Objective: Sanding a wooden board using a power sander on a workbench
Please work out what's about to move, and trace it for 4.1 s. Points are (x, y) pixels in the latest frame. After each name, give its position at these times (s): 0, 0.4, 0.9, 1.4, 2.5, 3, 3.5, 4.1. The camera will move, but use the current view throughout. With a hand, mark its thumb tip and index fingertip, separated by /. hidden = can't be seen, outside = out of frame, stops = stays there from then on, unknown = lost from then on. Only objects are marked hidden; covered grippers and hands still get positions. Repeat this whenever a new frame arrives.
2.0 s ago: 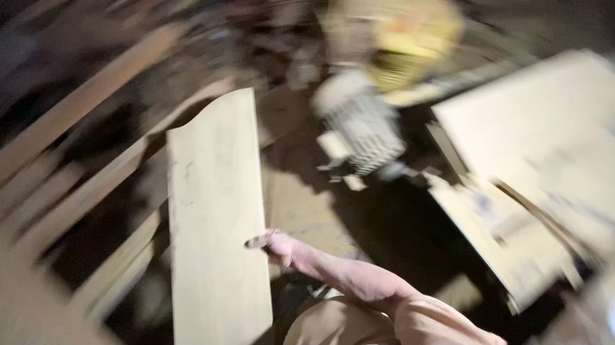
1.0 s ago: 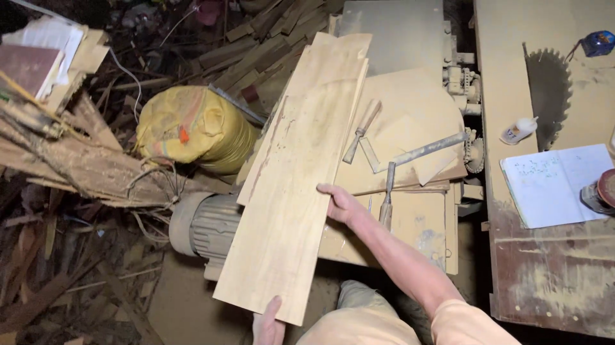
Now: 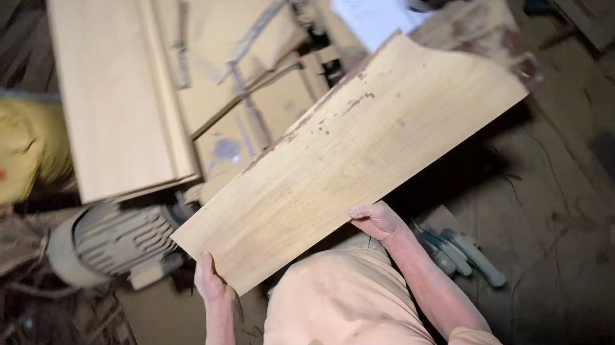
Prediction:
light wooden board with a curved end: (346, 163) (401, 156) (440, 115) (464, 70) (457, 69) (444, 79) stops
grey power sander with orange disc: (428, 4) (428, 4) (428, 4) (428, 4) outside (593, 75) (580, 70) (582, 100)
left hand: (206, 253)/(209, 244) (291, 200)/(284, 219) (342, 161)/(331, 160) (396, 141)/(390, 124) (450, 117)/(449, 89) (567, 122)/(545, 101) (543, 132)/(528, 132) (514, 146)/(489, 130)
right hand: (352, 213)/(355, 215) (410, 184)/(404, 181) (458, 124)/(444, 129) (476, 62)/(495, 44) outside (574, 61)/(574, 63) (595, 72)/(572, 65) (580, 76)/(586, 78)

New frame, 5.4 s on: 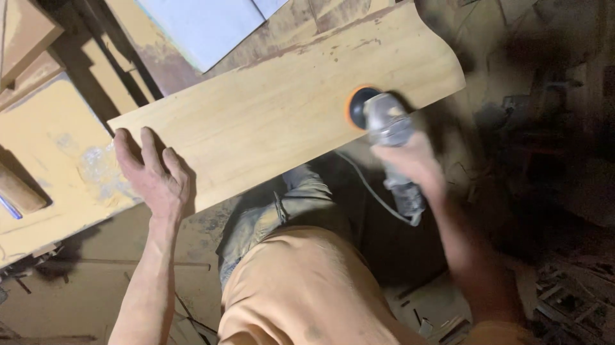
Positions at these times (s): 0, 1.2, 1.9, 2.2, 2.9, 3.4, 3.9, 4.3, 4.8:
light wooden board with a curved end: (293, 110) (293, 104) (310, 106) (319, 102) (317, 100) (311, 105) (308, 105) (312, 105) (315, 100)
grey power sander with orange disc: (392, 139) (388, 125) (411, 147) (459, 119) (445, 127) (365, 162) (346, 151) (399, 126) (433, 107)
left hand: (164, 148)/(152, 132) (164, 137)/(160, 134) (178, 113)/(165, 93) (179, 110)/(167, 91) (182, 110)/(169, 91) (176, 114)/(164, 97) (175, 114)/(165, 97) (178, 113)/(166, 93) (179, 112)/(168, 92)
right hand: (363, 154)/(382, 147) (369, 140)/(382, 132) (392, 157)/(397, 154) (437, 129)/(441, 129) (425, 137)/(433, 134) (350, 177)/(355, 171) (334, 171)/(337, 166) (380, 139)/(386, 136) (413, 120)/(419, 119)

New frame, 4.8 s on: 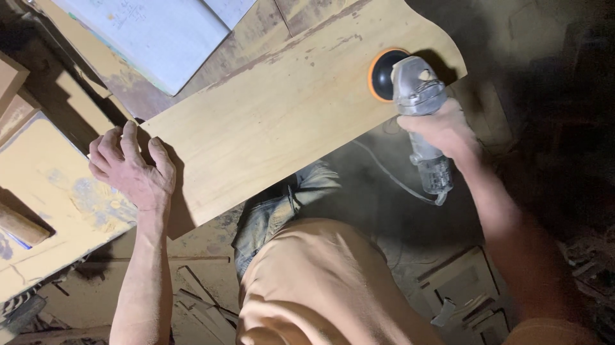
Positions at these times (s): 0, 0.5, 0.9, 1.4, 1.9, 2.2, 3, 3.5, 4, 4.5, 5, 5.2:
light wooden board with a curved end: (293, 110) (294, 111) (288, 107) (288, 111) (285, 115) (287, 110) (283, 111) (265, 122) (266, 126) (277, 122) (284, 116) (288, 115)
grey power sander with orange disc: (421, 110) (461, 94) (438, 75) (287, 139) (349, 92) (404, 47) (350, 79) (206, 147) (217, 133) (309, 90) (422, 50) (438, 52)
left hand: (151, 142)/(136, 124) (152, 142)/(137, 123) (151, 142)/(136, 124) (149, 141)/(132, 126) (154, 139)/(135, 124) (152, 138)/(135, 123) (143, 140)/(132, 125) (79, 165)/(64, 146) (87, 161)/(77, 143) (99, 157)/(98, 140) (113, 148)/(104, 134) (117, 146)/(106, 133)
right hand: (401, 123)/(410, 120) (437, 106)/(442, 103) (419, 86)/(423, 80) (278, 166)/(294, 148) (327, 107)/(343, 94) (378, 63)/(394, 51) (320, 103)/(340, 85) (191, 172)/(216, 147) (223, 159)/(232, 145) (290, 109)/(304, 96) (402, 61)/(406, 55) (419, 64)/(423, 59)

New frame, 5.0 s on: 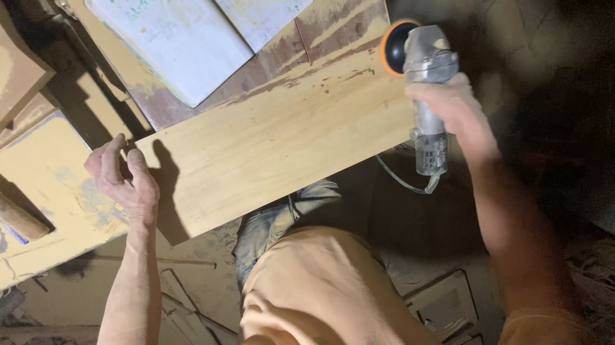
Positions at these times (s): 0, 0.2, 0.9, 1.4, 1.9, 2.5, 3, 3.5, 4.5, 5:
light wooden board with a curved end: (296, 134) (302, 133) (298, 139) (295, 150) (307, 140) (320, 126) (329, 122) (308, 136) (313, 133) (321, 126)
grey power sander with orange disc: (429, 88) (442, 92) (369, 132) (257, 184) (403, 150) (488, 134) (470, 145) (376, 183) (410, 170) (475, 145)
left hand: (131, 151)/(124, 138) (135, 151)/(126, 136) (137, 151)/(134, 139) (137, 153)/(137, 144) (153, 145)/(145, 137) (154, 146)/(149, 138) (158, 141)/(151, 137) (148, 145)/(146, 132) (148, 151)/(156, 145) (155, 144)/(150, 134)
right hand: (409, 96)/(413, 90) (425, 100)/(428, 96) (352, 145)/(357, 137) (255, 210)/(267, 198) (383, 161)/(389, 154) (470, 144)/(472, 141) (452, 154)/(457, 152) (358, 196)/(366, 194) (391, 182)/(399, 177) (456, 151)/(463, 148)

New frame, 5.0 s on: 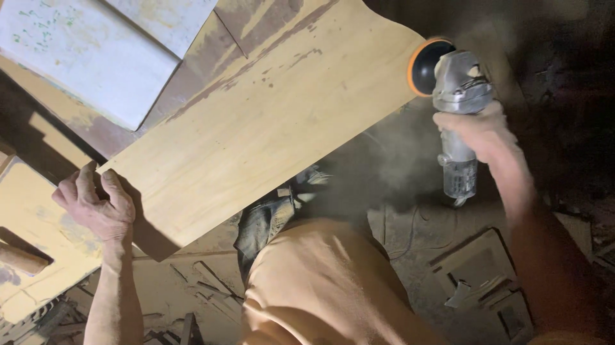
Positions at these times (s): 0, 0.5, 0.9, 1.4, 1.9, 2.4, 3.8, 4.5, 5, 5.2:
light wooden board with a curved end: (264, 125) (263, 122) (239, 132) (205, 165) (227, 142) (224, 148) (251, 115) (264, 114) (263, 114) (258, 117)
grey power sander with orange disc: (459, 110) (437, 92) (331, 133) (197, 228) (202, 202) (140, 241) (290, 128) (162, 212) (177, 188) (191, 168)
left hand: (103, 173)/(97, 163) (105, 172)/(98, 163) (94, 174)/(88, 161) (102, 243)/(79, 221) (163, 260)/(151, 242) (163, 258)/(152, 242) (184, 238)/(185, 241) (194, 234)/(196, 240) (193, 236)/(192, 243) (190, 238)/(187, 247)
right hand: (437, 121)/(447, 115) (417, 106)/(424, 95) (313, 152)/(324, 147) (184, 254)/(210, 226) (192, 227)/(220, 210) (128, 263)/(158, 234) (283, 150)/(294, 132) (158, 239)/(175, 213) (171, 210)/(191, 193) (177, 187)/(200, 166)

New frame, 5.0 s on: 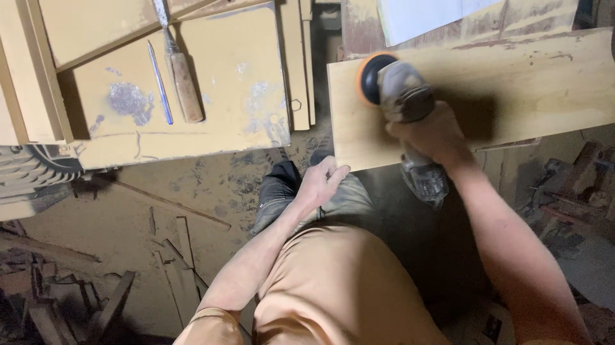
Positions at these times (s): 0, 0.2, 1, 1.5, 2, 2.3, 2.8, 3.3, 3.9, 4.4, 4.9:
light wooden board with a curved end: (485, 96) (483, 96) (482, 99) (478, 97) (473, 91) (471, 94) (469, 103) (467, 107) (459, 110) (453, 109) (453, 110)
grey power sander with orange disc: (408, 115) (444, 103) (393, 105) (498, 93) (389, 126) (391, 132) (423, 147) (409, 146) (365, 176) (458, 162) (440, 176)
left hand: (347, 169)/(332, 176) (346, 169)/(331, 177) (348, 167)/(332, 175) (344, 169)/(328, 179) (345, 170)/(333, 181) (337, 179)/(333, 174) (323, 83)/(333, 48) (336, 99)/(338, 46) (332, 100)/(343, 50) stops
right hand: (390, 131)/(406, 126) (421, 113)/(437, 106) (380, 116)/(390, 116) (476, 100)/(484, 94) (371, 146)/(384, 132) (367, 152)/(387, 144) (403, 159)/(414, 160) (387, 155)/(396, 163) (375, 187)/(385, 183) (437, 176)/(444, 170) (420, 184)/(425, 183)

